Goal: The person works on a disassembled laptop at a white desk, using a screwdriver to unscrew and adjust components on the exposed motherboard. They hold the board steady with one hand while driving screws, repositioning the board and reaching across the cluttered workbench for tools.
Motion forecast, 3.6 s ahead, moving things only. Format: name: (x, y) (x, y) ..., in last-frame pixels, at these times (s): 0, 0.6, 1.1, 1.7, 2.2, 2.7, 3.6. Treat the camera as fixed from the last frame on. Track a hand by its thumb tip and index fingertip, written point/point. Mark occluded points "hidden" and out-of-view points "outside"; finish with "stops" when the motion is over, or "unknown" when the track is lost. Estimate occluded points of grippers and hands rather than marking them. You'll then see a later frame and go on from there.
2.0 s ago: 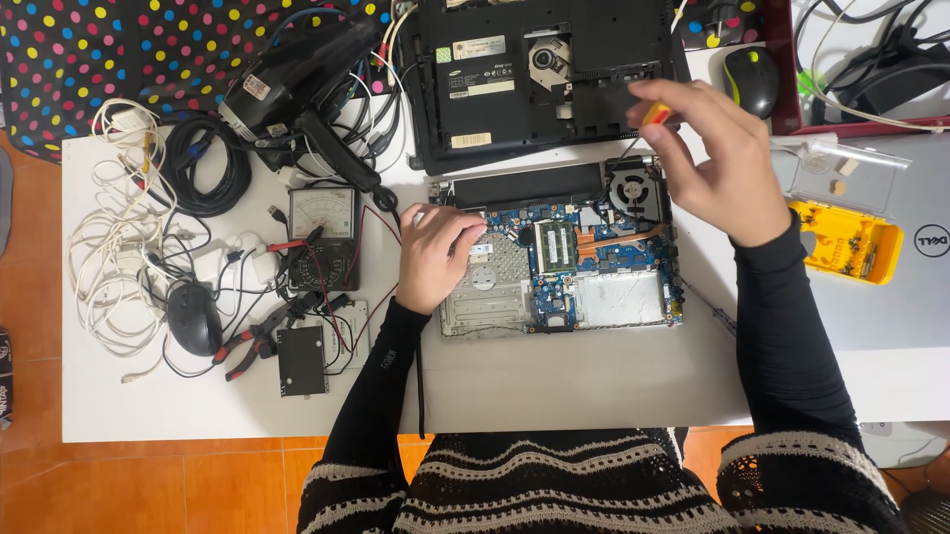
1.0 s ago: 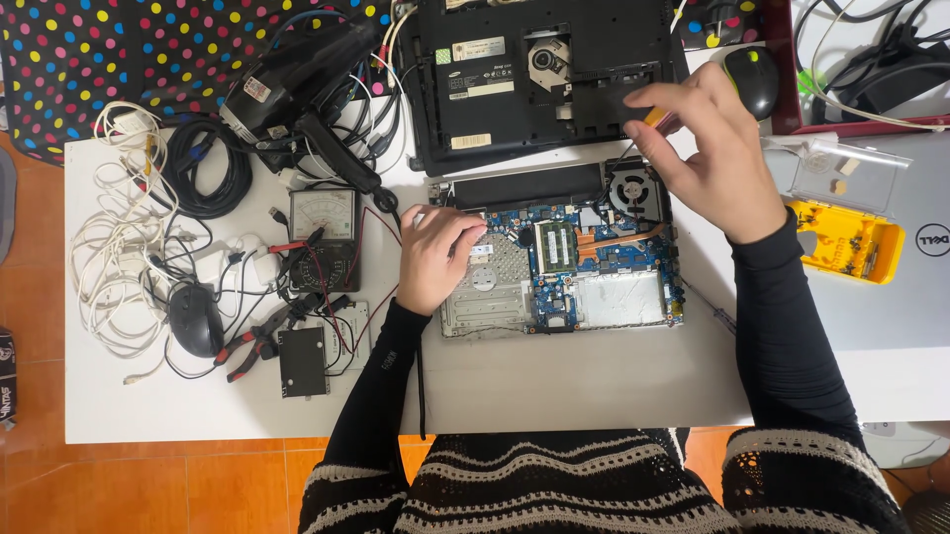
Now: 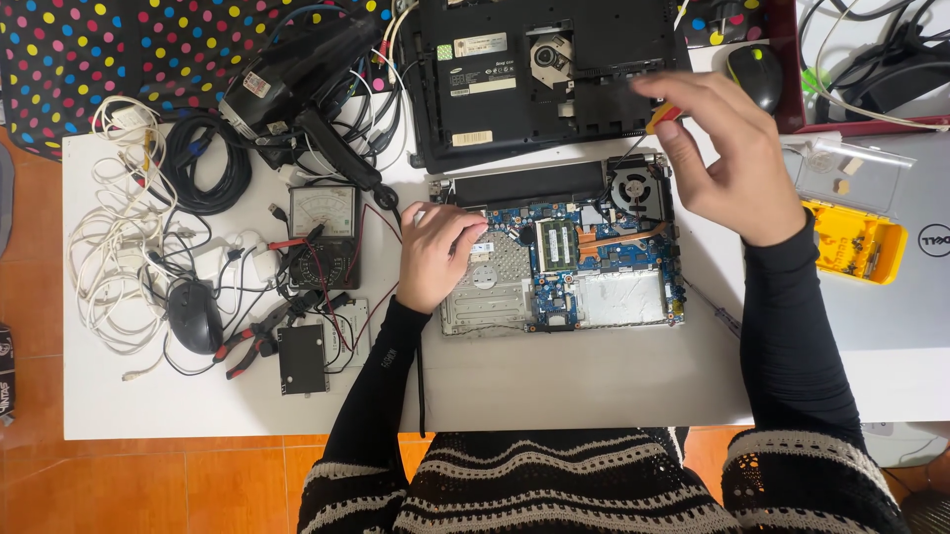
yellow and red handled screwdriver: (658, 122) (654, 129) (652, 133) (654, 129) (654, 123) (641, 144) (643, 161)
left hand: (482, 226)/(480, 223) (486, 228)/(482, 226) (483, 231)/(481, 231) (481, 233)/(479, 232) (485, 233)/(481, 233) (484, 232)/(481, 230) (459, 225)/(457, 221)
right hand: (641, 133)/(645, 95) (656, 138)/(654, 105) (641, 138)/(639, 115) (630, 130)/(630, 99) (641, 131)/(661, 113) (664, 136)/(664, 137) (704, 159)/(708, 152)

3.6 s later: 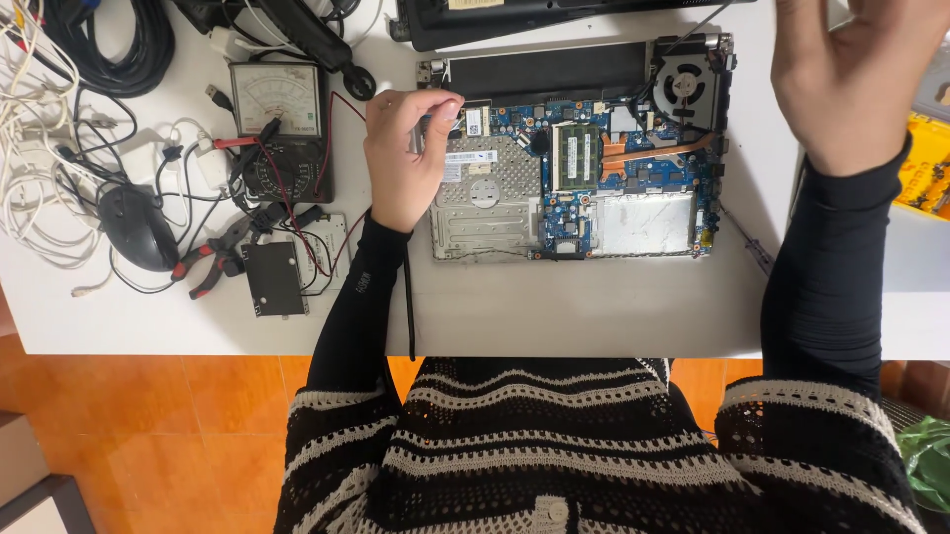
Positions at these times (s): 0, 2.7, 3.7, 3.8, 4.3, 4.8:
yellow and red handled screwdriver: (712, 15) (842, 89) (736, 113) (736, 115) (836, 108) (845, 100)
left hand: (455, 106)/(452, 100) (473, 114)/(467, 106) (576, 93)/(572, 88) (612, 108)/(612, 100) (698, 134)/(704, 121) (530, 117)/(539, 102)
right hand: (803, 15)/(812, 2) outside (949, 167)/(942, 156) (946, 150)/(931, 150) outside/(939, 126) outside/(925, 108)

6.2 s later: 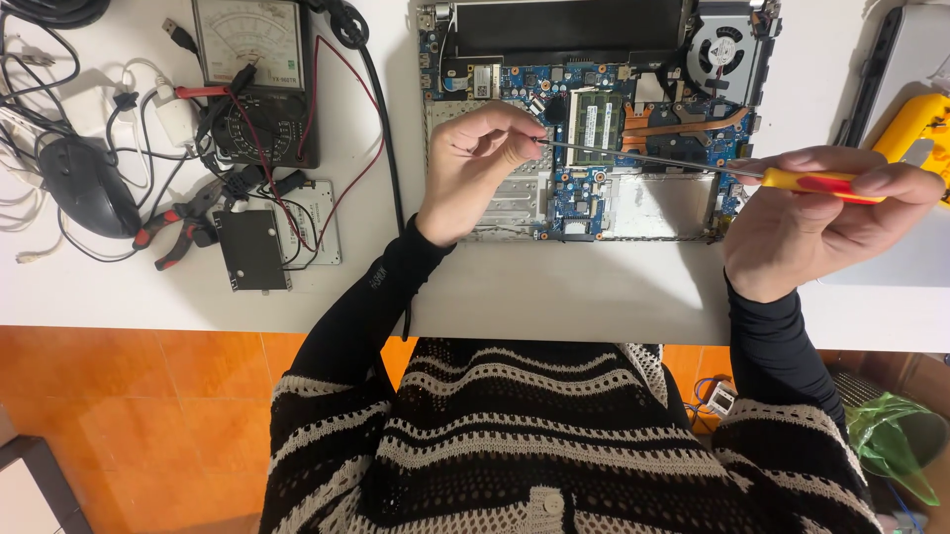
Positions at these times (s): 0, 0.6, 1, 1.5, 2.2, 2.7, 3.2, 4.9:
yellow and red handled screwdriver: (721, 171) (716, 172) (714, 154) (718, 154) (722, 154) (761, 93) (716, 76) outside
left hand: (538, 147)/(540, 133) (532, 134)/(539, 125) (537, 133)/(544, 119) (542, 141)/(547, 117) (546, 150)/(552, 118) (521, 107)/(529, 77) (507, 114)/(528, 91) (502, 117)/(545, 91)
right hand: (815, 211)/(866, 186) (796, 215)/(845, 181) (806, 187)/(831, 159) (817, 171)/(836, 153) (821, 164)/(838, 151) (868, 106)/(912, 85) (776, 77)/(839, 61) (681, 21)/outside

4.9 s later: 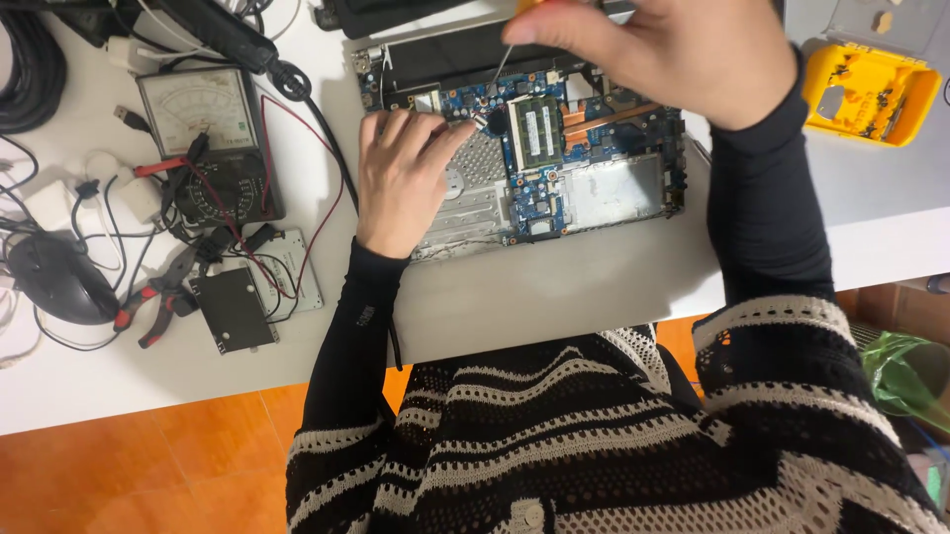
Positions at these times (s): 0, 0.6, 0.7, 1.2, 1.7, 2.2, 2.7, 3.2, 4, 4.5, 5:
yellow and red handled screwdriver: (517, 33) (514, 31) (512, 40) (507, 48) (501, 58) (494, 70) (484, 63) (487, 52) (758, 16) (745, 17) (737, 10)
right hand: (556, 45)/(554, 14) (543, 51)/(531, 30) (532, 37)/(507, 12) (533, 48)/(489, 10) (517, 57)/(482, 26) (494, 81)/(475, 43) (504, 53)/(476, 35) (494, 73)/(470, 31) (851, 6)/outside (827, 2)/outside outside

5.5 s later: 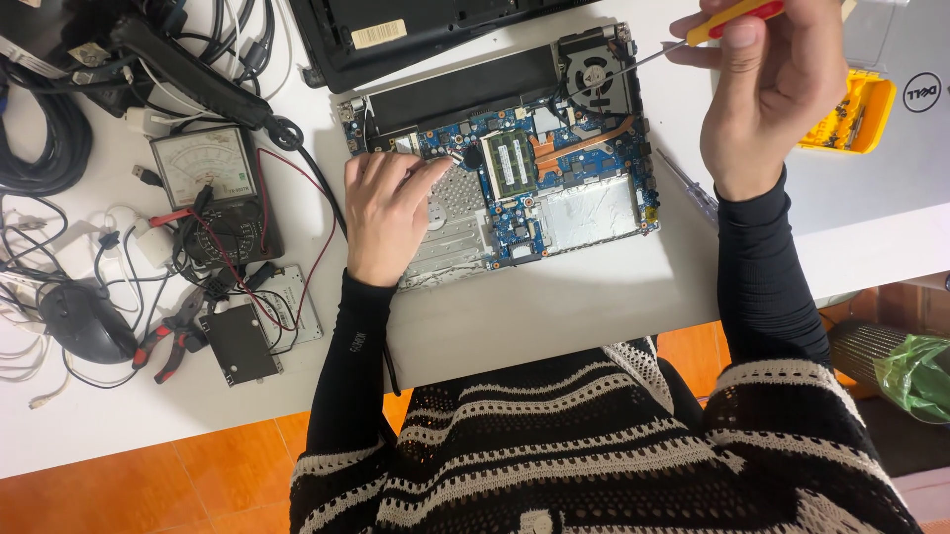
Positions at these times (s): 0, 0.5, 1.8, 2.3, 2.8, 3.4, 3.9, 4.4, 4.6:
yellow and red handled screwdriver: (683, 43) (674, 50) (617, 16) (618, 20) (598, 47) (590, 42) (592, 26) (597, 49) (607, 32)
left hand: (423, 182)/(448, 157) (422, 182)/(447, 159) (418, 189)/(442, 165) (413, 183)/(435, 162) (408, 181)/(430, 160) (402, 175)/(426, 156) stops
right hand: (744, 21)/outside (728, 36)/outside outside (590, 35)/(593, 10) (612, 25)/(579, 15) (572, 74)/(555, 20) (575, 57)/outside (597, 58)/(587, 16) (602, 40)/(591, 3)

